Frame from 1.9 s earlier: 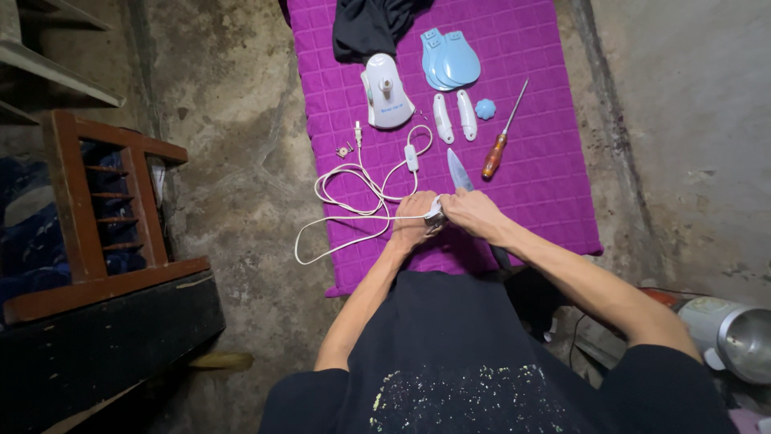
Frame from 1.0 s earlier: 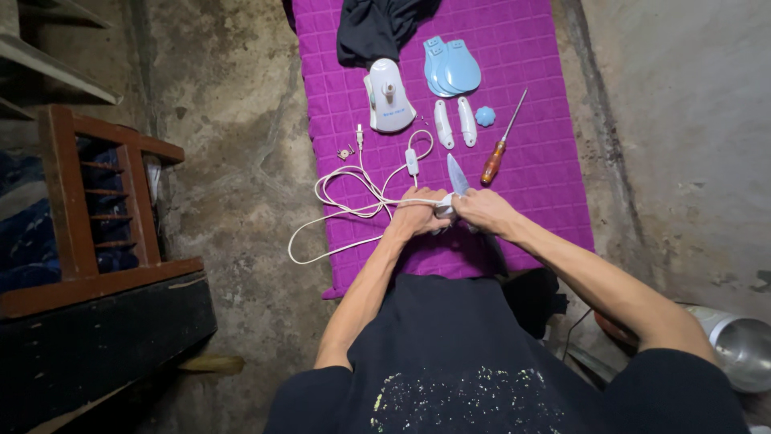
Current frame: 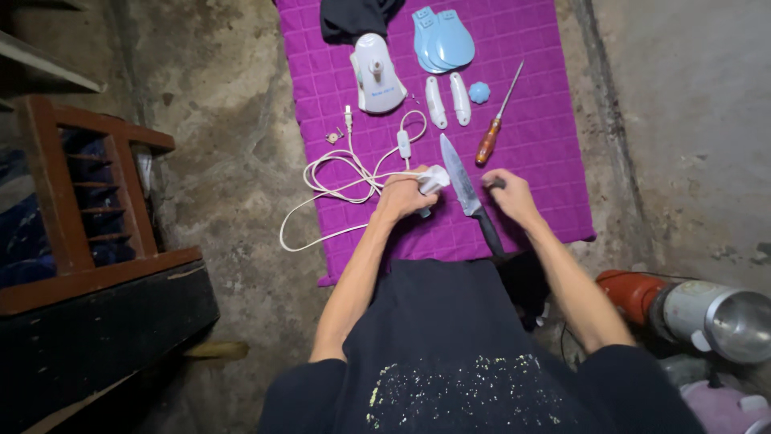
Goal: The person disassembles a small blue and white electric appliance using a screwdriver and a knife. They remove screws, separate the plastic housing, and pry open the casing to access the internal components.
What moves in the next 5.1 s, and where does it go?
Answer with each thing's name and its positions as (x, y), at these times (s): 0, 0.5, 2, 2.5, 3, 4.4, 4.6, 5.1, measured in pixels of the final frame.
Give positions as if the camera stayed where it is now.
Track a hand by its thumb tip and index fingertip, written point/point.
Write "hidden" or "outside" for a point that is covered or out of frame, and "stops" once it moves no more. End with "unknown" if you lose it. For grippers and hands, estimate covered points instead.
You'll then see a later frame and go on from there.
white fan motor housing with power cord: (431, 184) (426, 203) (438, 196) (444, 195) (442, 193) stops
small black-handled screwdriver: (495, 183) (464, 216) (497, 176) (468, 175) (460, 175) (440, 179) hidden hidden
left hand: (436, 198)/(428, 180) (436, 210)/(428, 191) (451, 199)/(436, 186) (453, 193)/(434, 177) (453, 190)/(433, 176) stops
right hand: (493, 187)/(485, 176) (462, 210)/(464, 204) (492, 180)/(493, 173) (465, 181)/(462, 171) (455, 181)/(456, 171) (445, 178)/(454, 179) (445, 176)/(450, 168) (448, 178)/(455, 173)

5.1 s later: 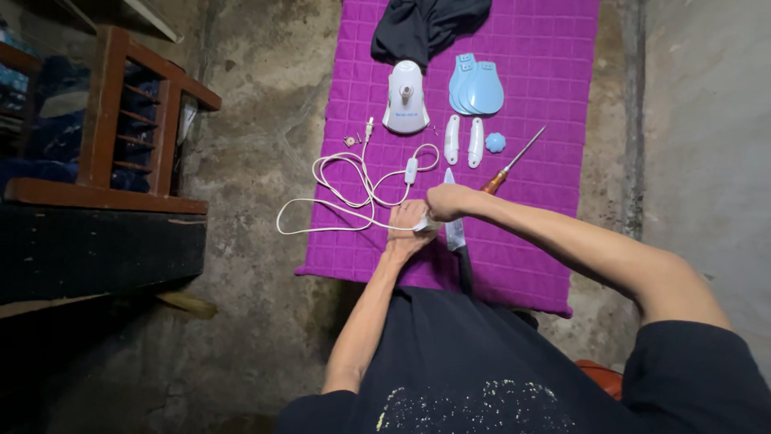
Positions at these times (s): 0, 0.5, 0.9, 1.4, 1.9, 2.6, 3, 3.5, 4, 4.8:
right hand: (438, 217)/(447, 214) (444, 219)/(446, 215) (440, 217)/(443, 211) (440, 216)/(443, 212) (427, 205)/(431, 200) (429, 204)/(441, 192) (441, 199)/(439, 191) (425, 202)/(434, 192) (428, 201)/(429, 191) (429, 199)/(431, 185)

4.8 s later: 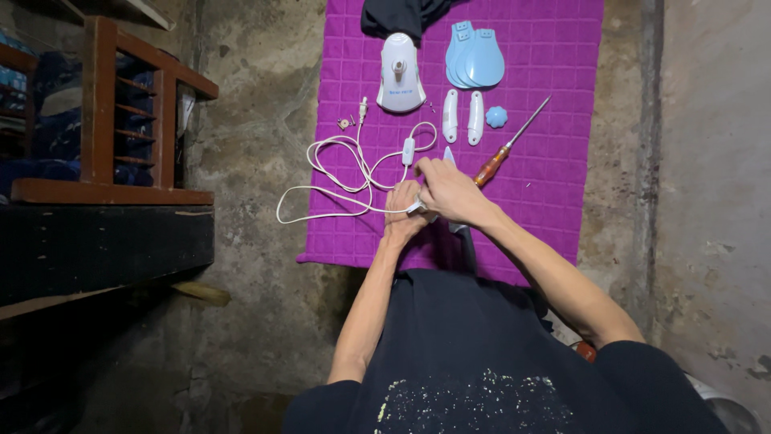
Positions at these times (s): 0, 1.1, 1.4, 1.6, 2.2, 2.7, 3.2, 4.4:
small black-handled screwdriver: (422, 181) (421, 188) (434, 192) (448, 192) (425, 191) (426, 188) (424, 189) (431, 191)
right hand: (421, 185)/(422, 169) (415, 201)/(408, 163) (427, 190)/(443, 188) (445, 194)/(452, 188) (424, 197)/(425, 189) (421, 196)/(427, 187) (421, 200)/(425, 191) (422, 199)/(427, 194)

